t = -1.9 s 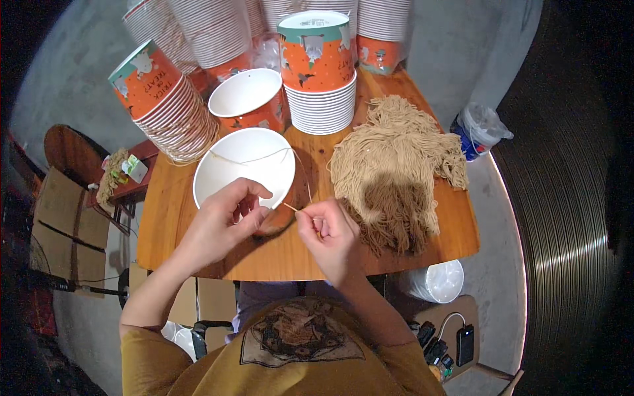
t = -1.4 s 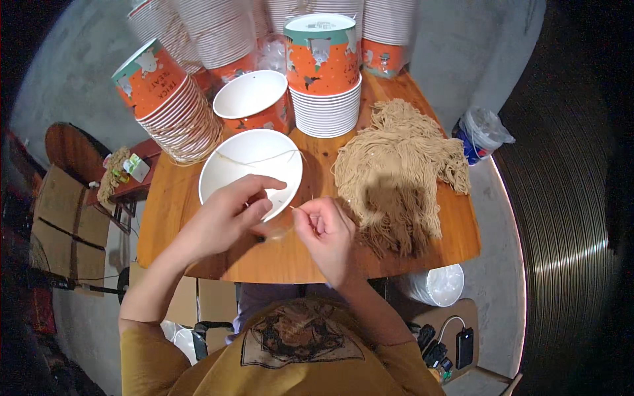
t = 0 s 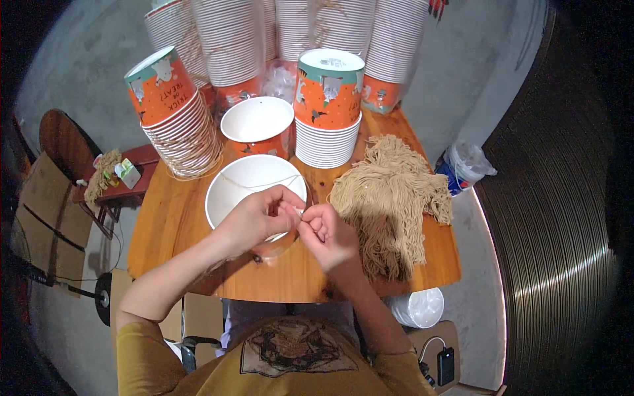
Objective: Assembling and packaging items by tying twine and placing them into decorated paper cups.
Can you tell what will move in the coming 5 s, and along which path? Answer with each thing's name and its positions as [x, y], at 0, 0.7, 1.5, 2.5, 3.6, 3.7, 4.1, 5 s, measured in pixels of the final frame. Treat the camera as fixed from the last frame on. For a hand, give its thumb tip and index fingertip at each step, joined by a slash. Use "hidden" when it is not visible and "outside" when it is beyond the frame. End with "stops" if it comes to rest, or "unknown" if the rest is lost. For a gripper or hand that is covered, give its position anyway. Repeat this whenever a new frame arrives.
orange Halloween paper cup: [258, 205] [264, 205] [272, 204] [278, 205] [282, 209] stops
piece of tan twine: [300, 183] [303, 185] [306, 183] [303, 185] [293, 205] [292, 205] [294, 218] [297, 216]
left hand: [296, 219]/[297, 211] [299, 221]/[302, 210] [314, 220]/[311, 216] [320, 211]/[317, 214] [329, 215]/[326, 223] [328, 216]/[327, 224] [322, 220]/[326, 214] [318, 229]/[323, 214]
right hand: [302, 226]/[308, 220] [305, 225]/[310, 218] [316, 219]/[319, 214] [330, 214]/[324, 209] [336, 229]/[342, 227] [330, 234]/[337, 230] [322, 235]/[325, 230] [329, 223]/[334, 224]

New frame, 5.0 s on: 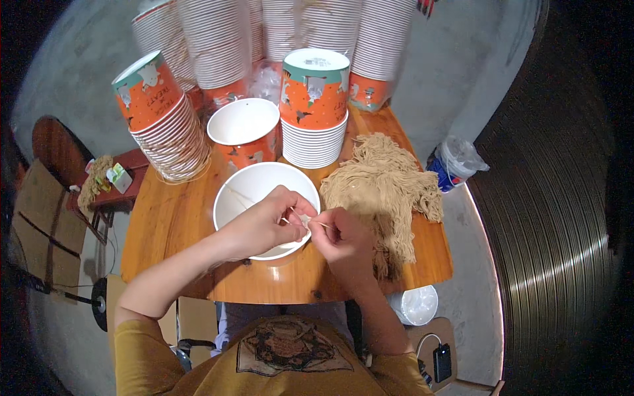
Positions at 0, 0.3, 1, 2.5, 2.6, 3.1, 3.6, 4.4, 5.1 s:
left hand: [304, 230]/[309, 215] [304, 227]/[303, 220] [305, 229]/[301, 223] [312, 229]/[311, 211] [314, 228]/[312, 212] [318, 229]/[313, 216] [315, 227]/[312, 214] [304, 234]/[304, 229] [308, 235]/[307, 230]
right hand: [316, 224]/[320, 225] [314, 224]/[321, 224] [312, 228]/[321, 229] [320, 227]/[324, 224] [320, 229]/[324, 225] [321, 232]/[321, 230] [319, 233]/[323, 229] [324, 232]/[327, 229] [317, 243]/[320, 227]

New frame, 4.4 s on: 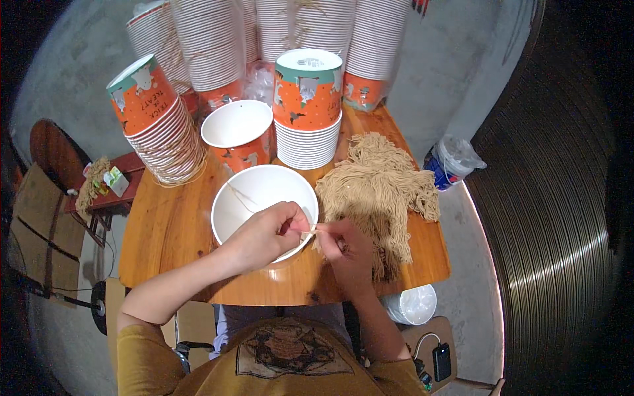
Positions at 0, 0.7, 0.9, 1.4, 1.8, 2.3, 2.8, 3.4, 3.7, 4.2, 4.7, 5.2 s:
orange Halloween paper cup: [265, 215] [266, 215] [266, 215] [264, 215] [271, 217] [272, 213] [271, 208] [189, 229] [85, 176] [135, 84] stops
piece of tan twine: [277, 222] [280, 222] [282, 223] [285, 226] [279, 216] [280, 195] [279, 193] [222, 217] hidden hidden hidden hidden
orange Halloween paper cup: [240, 135] [240, 135] [240, 135] [240, 135] [240, 135] [240, 135] [240, 135] [240, 135] [240, 135] [240, 135] [239, 136] [253, 169]
left hand: [298, 236]/[299, 231] [302, 237]/[302, 232] [296, 236]/[296, 232] [293, 242]/[287, 233] [254, 269]/[259, 258] [264, 232]/[254, 233] [260, 264]/[259, 251] [170, 242]/[169, 231] [43, 224]/[43, 209] [110, 235]/[110, 228] [205, 171]/[205, 154] [244, 198]/[247, 190]
right hand: [319, 234]/[321, 230] [312, 245]/[315, 229] [318, 245]/[324, 240] [326, 251]/[325, 242] [286, 225]/[284, 220] [271, 221]/[271, 215] [275, 201]/[281, 200] [242, 244]/[245, 235] [127, 143]/[136, 147] [166, 95]/[167, 103] [276, 142]/[272, 146] [377, 219]/[377, 216]

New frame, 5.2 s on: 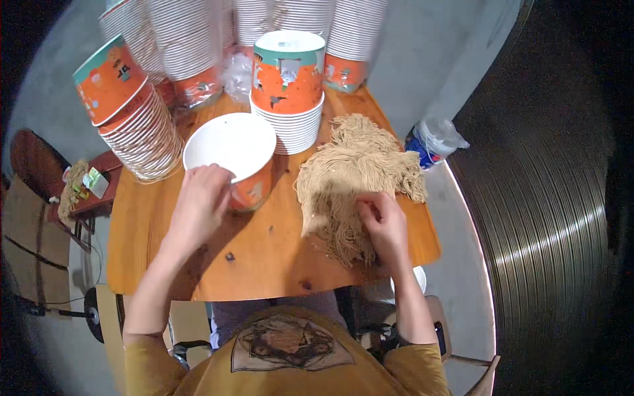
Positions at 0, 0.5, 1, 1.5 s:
orange Halloween paper cup: [233, 158] [237, 171] stops
left hand: [225, 190]/[227, 182] [239, 213]/[242, 198] [271, 258]/[273, 247] [283, 261]/[285, 252]
right hand: [365, 204]/[364, 200] [319, 194]/[321, 192] [326, 214]/[321, 209] [323, 219]/[324, 215]

